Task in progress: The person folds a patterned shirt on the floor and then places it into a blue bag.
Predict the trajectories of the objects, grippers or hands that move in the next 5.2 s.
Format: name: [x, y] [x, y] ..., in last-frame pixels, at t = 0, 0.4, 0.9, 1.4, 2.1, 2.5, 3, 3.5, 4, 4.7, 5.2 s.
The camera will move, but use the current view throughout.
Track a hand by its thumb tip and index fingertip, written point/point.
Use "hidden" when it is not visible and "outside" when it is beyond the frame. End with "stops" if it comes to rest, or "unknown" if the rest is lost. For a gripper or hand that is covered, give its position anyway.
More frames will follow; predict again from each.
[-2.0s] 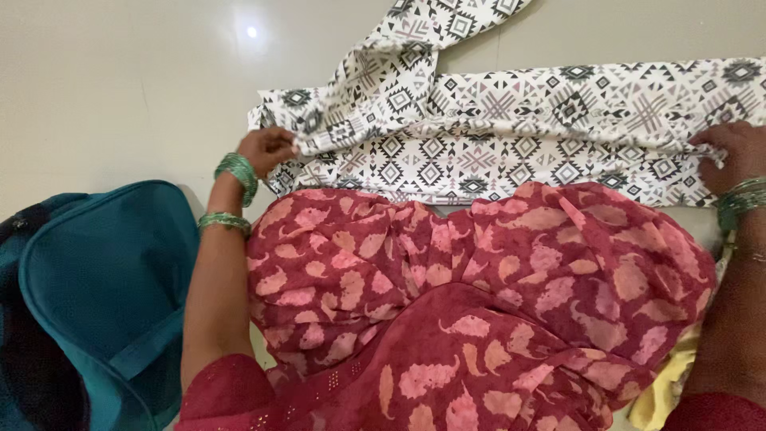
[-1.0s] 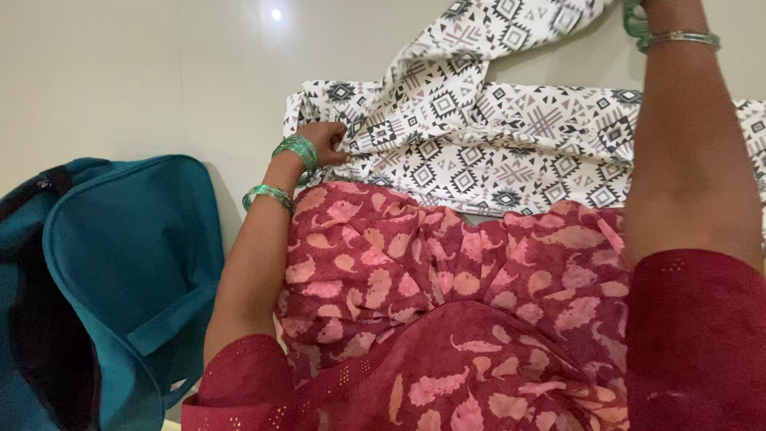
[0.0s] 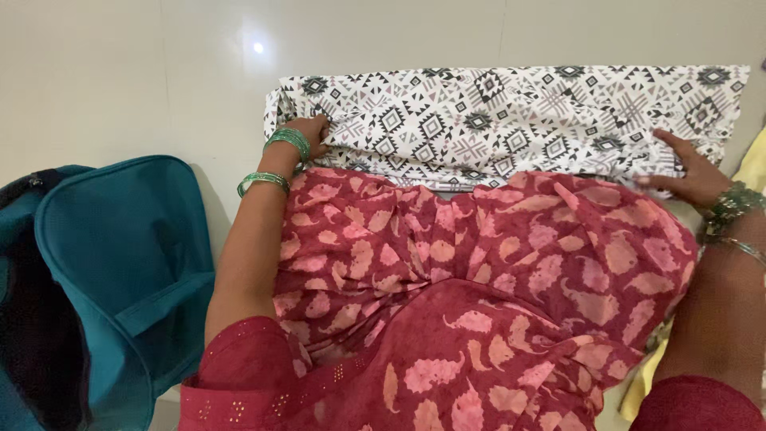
white shirt with black geometric pattern: [503, 126] [503, 125] [503, 119] [507, 121] [481, 106] [474, 95] stops
left hand: [326, 152]/[321, 134] [326, 154]/[321, 132] [330, 125]/[316, 126] [442, 132]/[441, 91] [413, 113]/[405, 71] [408, 90]/[397, 53] [455, 106]/[457, 64] stops
right hand: [641, 179]/[660, 130] [695, 166]/[723, 111] [658, 155]/[692, 119] [675, 153]/[714, 107] [597, 130]/[609, 87] [585, 121]/[598, 77] [586, 118]/[598, 76] [521, 117]/[525, 72] [619, 56]/[651, 21] [538, 83]/[559, 36] [470, 70]/[484, 30]

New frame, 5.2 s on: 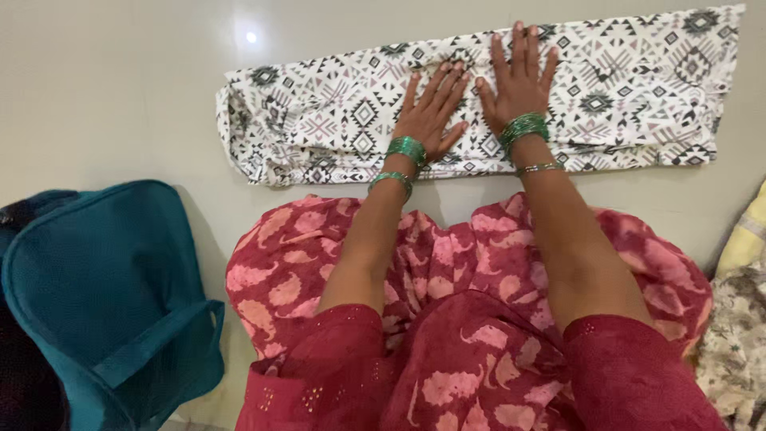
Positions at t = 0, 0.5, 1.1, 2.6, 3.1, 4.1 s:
left hand: [465, 122]/[466, 75] [366, 89]/[349, 51] [465, 100]/[460, 53] [471, 108]/[464, 61] [470, 108]/[464, 62] [441, 102]/[429, 54]
right hand: [476, 81]/[492, 36] [480, 79]/[495, 33] [480, 78]/[496, 30] [543, 110]/[554, 64] [680, 72]/[726, 30] [470, 97]/[475, 51]

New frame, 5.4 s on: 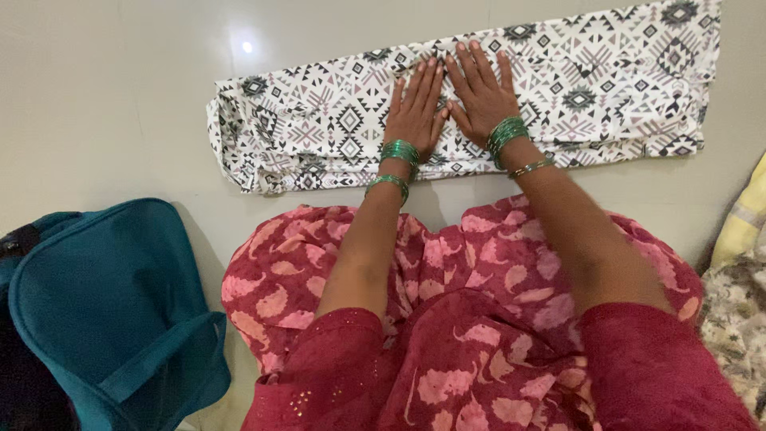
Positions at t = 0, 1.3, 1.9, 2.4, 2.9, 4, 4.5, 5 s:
left hand: [445, 109]/[438, 68] [444, 113]/[441, 70] [446, 114]/[442, 70] [446, 105]/[442, 61] [405, 94]/[389, 50] [453, 103]/[441, 61] stops
right hand: [450, 103]/[450, 59] [524, 120]/[535, 70] [675, 60]/[717, 20] [442, 97]/[449, 49] [446, 95]/[452, 48] [448, 93]/[451, 48] [579, 90]/[596, 39] [642, 75]/[685, 33]

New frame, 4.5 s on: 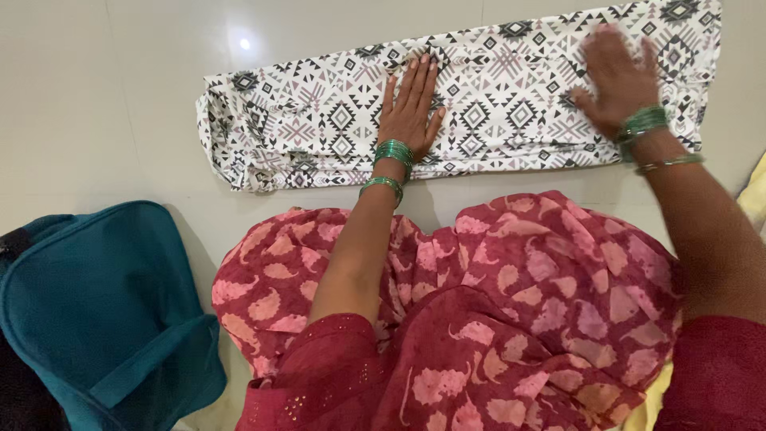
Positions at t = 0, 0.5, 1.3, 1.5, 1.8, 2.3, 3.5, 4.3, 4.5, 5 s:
white shirt with black geometric pattern: [463, 102] [463, 102] [441, 104] [438, 106] [402, 116] [371, 110] [372, 110] [374, 109] [373, 108] [366, 114]
left hand: [441, 108]/[432, 64] [440, 107]/[430, 64] [477, 144]/[476, 102] [484, 155]/[486, 113] [460, 126]/[467, 96] [408, 98]/[400, 101] [403, 170]/[388, 139] [395, 162]/[386, 149] [393, 164]/[384, 148] [388, 156]/[384, 151]
right hand: [569, 88]/[586, 35] [632, 71]/[676, 28] [633, 114]/[692, 95] [634, 110]/[681, 86] [570, 89]/[606, 25] [457, 136]/[467, 87] [461, 143]/[495, 85] stops

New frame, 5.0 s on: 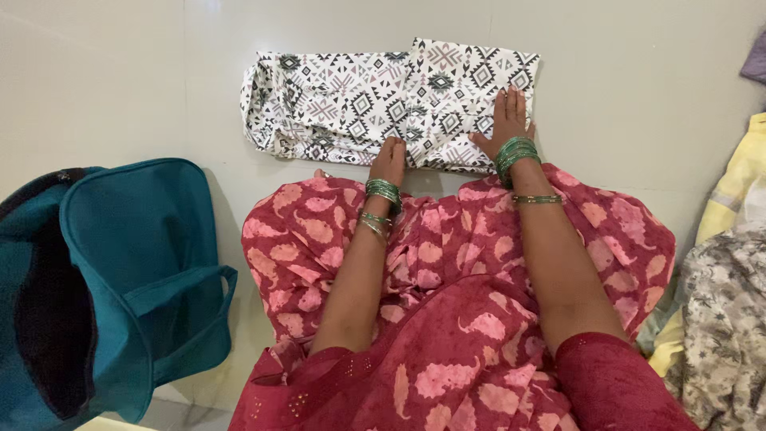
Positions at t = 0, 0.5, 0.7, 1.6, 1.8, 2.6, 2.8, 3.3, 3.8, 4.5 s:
left hand: [405, 147]/[401, 143] [417, 135]/[407, 115] [476, 126]/[468, 90] [451, 114]/[442, 78] [451, 115]/[442, 80] [452, 117]/[447, 78] [487, 98]/[475, 61] [426, 78]/[411, 44] [473, 107]/[460, 72] [427, 108]/[419, 76]
right hand: [470, 139]/[504, 91] [471, 145]/[503, 95] [476, 131]/[502, 84] [465, 69]/[487, 38] [479, 50]/[505, 18] [474, 93]/[486, 59] [475, 92]/[488, 56] [476, 87]/[487, 53] [475, 86]/[486, 54] [456, 86]/[472, 55]

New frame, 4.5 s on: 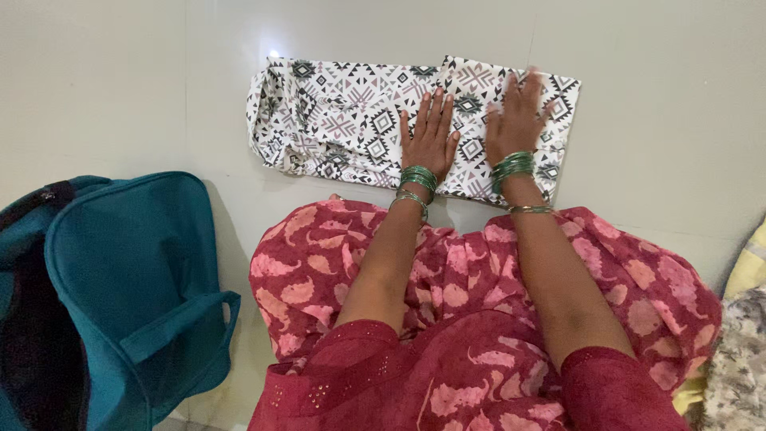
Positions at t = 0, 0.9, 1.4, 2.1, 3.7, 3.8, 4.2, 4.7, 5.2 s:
white shirt with black geometric pattern: [413, 126] [413, 126] [413, 126] [476, 100] [529, 86] [529, 86] [529, 86] [529, 86] [513, 79]
left hand: [455, 131]/[449, 97] [454, 125]/[452, 93] [454, 126]/[456, 91] [473, 131]/[489, 93] [519, 143]/[532, 105] [518, 142]/[528, 106] [519, 142]/[530, 103] [512, 137]/[517, 102] [480, 156]/[478, 116]
right hand: [488, 110]/[509, 77] [457, 122]/[465, 93] [459, 118]/[467, 88] [503, 82]/[500, 47] [512, 55]/[522, 40] [502, 57]/[516, 38] unknown

